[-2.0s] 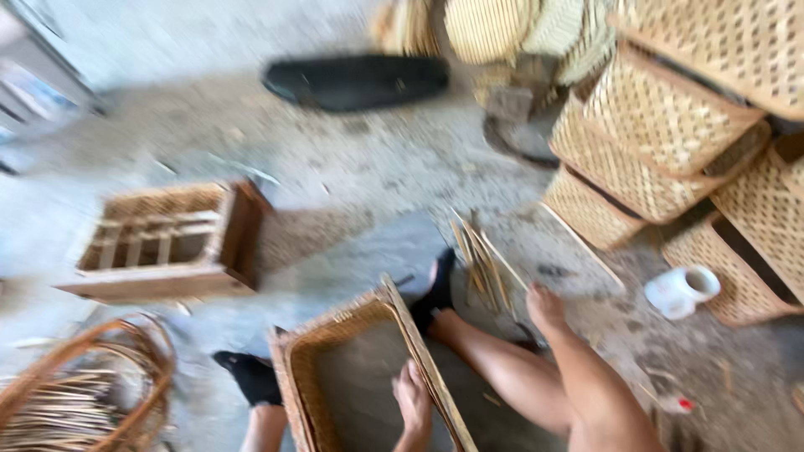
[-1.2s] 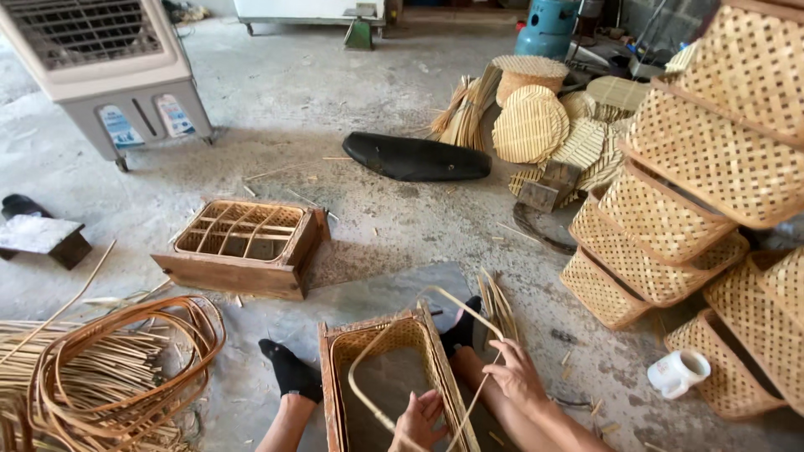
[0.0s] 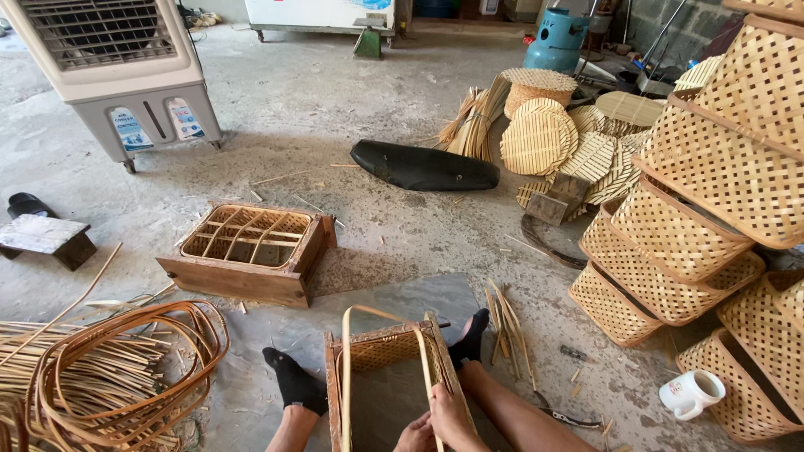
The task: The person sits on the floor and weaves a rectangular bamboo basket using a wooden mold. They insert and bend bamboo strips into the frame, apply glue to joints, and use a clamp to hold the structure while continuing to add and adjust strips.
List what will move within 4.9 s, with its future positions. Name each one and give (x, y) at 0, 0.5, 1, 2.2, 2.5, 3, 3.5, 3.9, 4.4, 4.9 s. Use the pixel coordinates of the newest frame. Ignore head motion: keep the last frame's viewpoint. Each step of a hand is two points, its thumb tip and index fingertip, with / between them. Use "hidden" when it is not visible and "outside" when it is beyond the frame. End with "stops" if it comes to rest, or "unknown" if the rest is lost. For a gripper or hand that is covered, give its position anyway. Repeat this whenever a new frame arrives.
thin pale bamboo hoop: (387, 383) (414, 434) (404, 414) (412, 426) (415, 419) (432, 438) (421, 436) (421, 423) (425, 430) (428, 423)
left hand: (440, 412)/(450, 406) outside/(356, 440) (362, 412)/(361, 403) (388, 389)/(390, 359) (397, 384)/(397, 360) unknown
right hand: (429, 396)/(431, 394) (434, 371)/(436, 370) (452, 414)/(453, 420) (456, 434)/(460, 433) (457, 419)/(458, 416) (451, 417)/(456, 426) (444, 433)/(447, 441) outside outside (410, 430)/(404, 423)

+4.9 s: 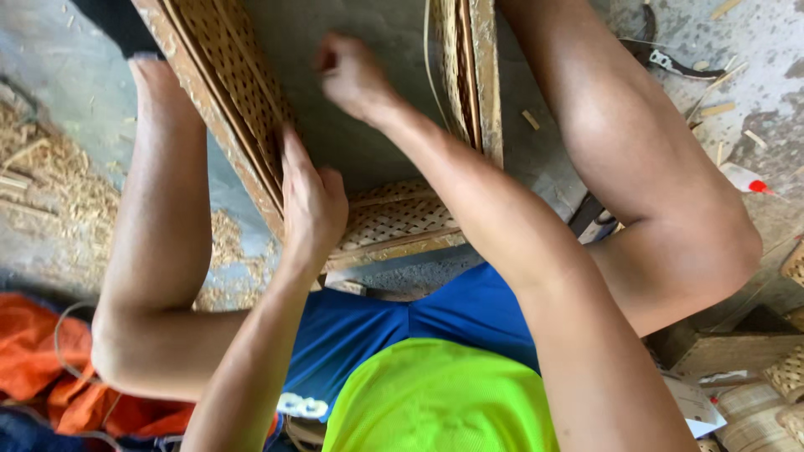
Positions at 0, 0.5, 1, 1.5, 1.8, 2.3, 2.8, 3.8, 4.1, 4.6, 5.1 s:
thin pale bamboo hoop: (345, 94) (350, 105) (371, 121) (337, 99) (350, 101) (356, 95) (443, 121) stops
left hand: (327, 180)/(287, 134) (317, 157)/(288, 125) (306, 161)/(298, 112) (328, 177)/(284, 140) (329, 183)/(292, 144) (452, 112)/(439, 93) (331, 174)/(302, 141) (357, 190)/(321, 151) (359, 192)/(310, 152) (349, 225)/(283, 194) (594, 133)/(564, 71)
right hand: (323, 85)/(311, 71) (297, 116)/(298, 104) (363, 204)/(365, 205) (305, 106)/(293, 66) (263, 90)/(246, 33) outside (427, 104)/(433, 42) (592, 212)/(667, 160) (585, 221)/(650, 170) (559, 174)/(613, 102) (650, 126)/(671, 120)

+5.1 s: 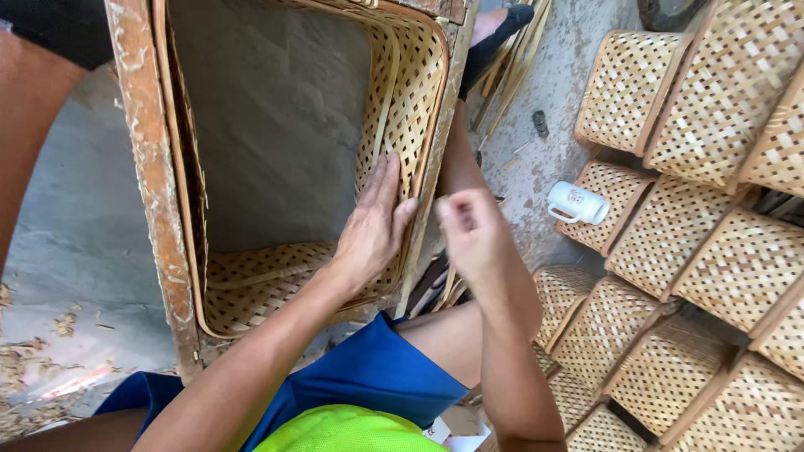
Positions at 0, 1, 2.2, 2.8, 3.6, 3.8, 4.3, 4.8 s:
left hand: (410, 203)/(387, 158) (394, 207)/(383, 170) (151, 206)/(83, 141) (181, 254)/(143, 159) (81, 224)/(51, 267) (102, 221)/(70, 264) (152, 259)/(83, 207) (161, 197)/(69, 154)
right hand: (439, 203)/(447, 201) (413, 197)/(435, 170) (377, 184)/(415, 156) (370, 190)/(405, 163) (359, 187)/(392, 158) (361, 189)/(396, 162) (372, 194)/(406, 163) (365, 192)/(398, 157)

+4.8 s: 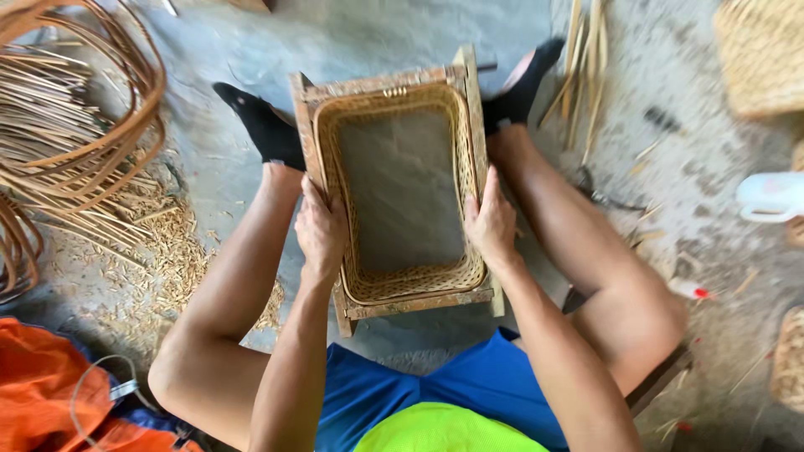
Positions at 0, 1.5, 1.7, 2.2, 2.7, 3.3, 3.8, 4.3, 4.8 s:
bamboo hoop with wrapped joint: hidden hidden outside outside (160, 343) (282, 327) (399, 422) (437, 407) (430, 413)
left hand: (337, 195)/(305, 174) outside outside outside (16, 393)/(55, 356) outside/(366, 409) outside outside outside
right hand: (470, 197)/(495, 166) (501, 157)/(504, 109) (503, 156)/(510, 104) (502, 151)/(529, 99) (362, 418)/(323, 408) (413, 419)/(387, 386) outside outside outside

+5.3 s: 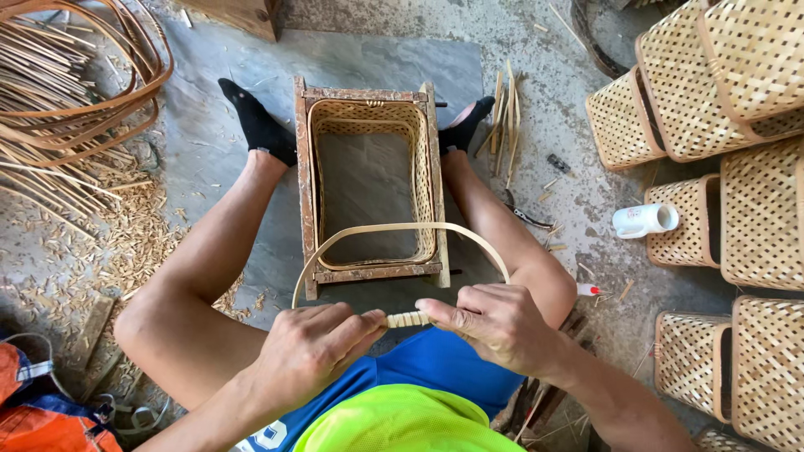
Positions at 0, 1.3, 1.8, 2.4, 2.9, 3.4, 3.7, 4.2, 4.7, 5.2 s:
bamboo hoop with wrapped joint: (402, 274) (334, 194) (341, 196) (319, 204) (345, 166) (374, 189) (367, 199) (371, 207) (378, 214) (375, 198)
wooden clamp with black rubber binding: hidden hidden (611, 316) (611, 316) (575, 317) (633, 319) (563, 287) (446, 287) (398, 294) (399, 315)
left hand: (378, 334)/(374, 318) (320, 262)/(315, 261) (331, 281)/(331, 275) (299, 272)/(297, 266) (350, 278)/(363, 263) (358, 278)/(366, 265) (362, 274)/(365, 267) (367, 278)/(366, 269) (360, 275)/(363, 269) (417, 285)/(424, 271)
right hand: (439, 324)/(419, 302) (563, 302)/(565, 298) (505, 274)/(505, 270) (548, 333)/(547, 331) (532, 349)/(547, 340) (633, 336)/(670, 311) (561, 314)/(605, 272) (465, 345)/(485, 285) (397, 329)/(409, 295) (479, 168)/(481, 158)

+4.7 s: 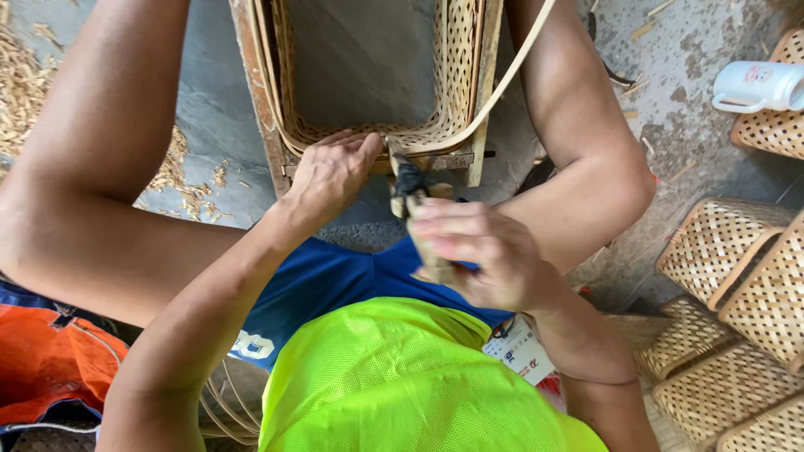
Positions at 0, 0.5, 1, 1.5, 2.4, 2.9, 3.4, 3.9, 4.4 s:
bamboo hoop with wrapped joint: (396, 56) (393, 26) (363, 51) (345, 18) outside outside outside (376, 4) outside
left hand: (363, 152)/(368, 143) (440, 173)/(452, 151) (449, 174)/(464, 151) (451, 189)/(461, 166) outside outside outside outside/(206, 27) (337, 16)/(313, 40)
right hand: (409, 267)/(434, 233) outside unknown

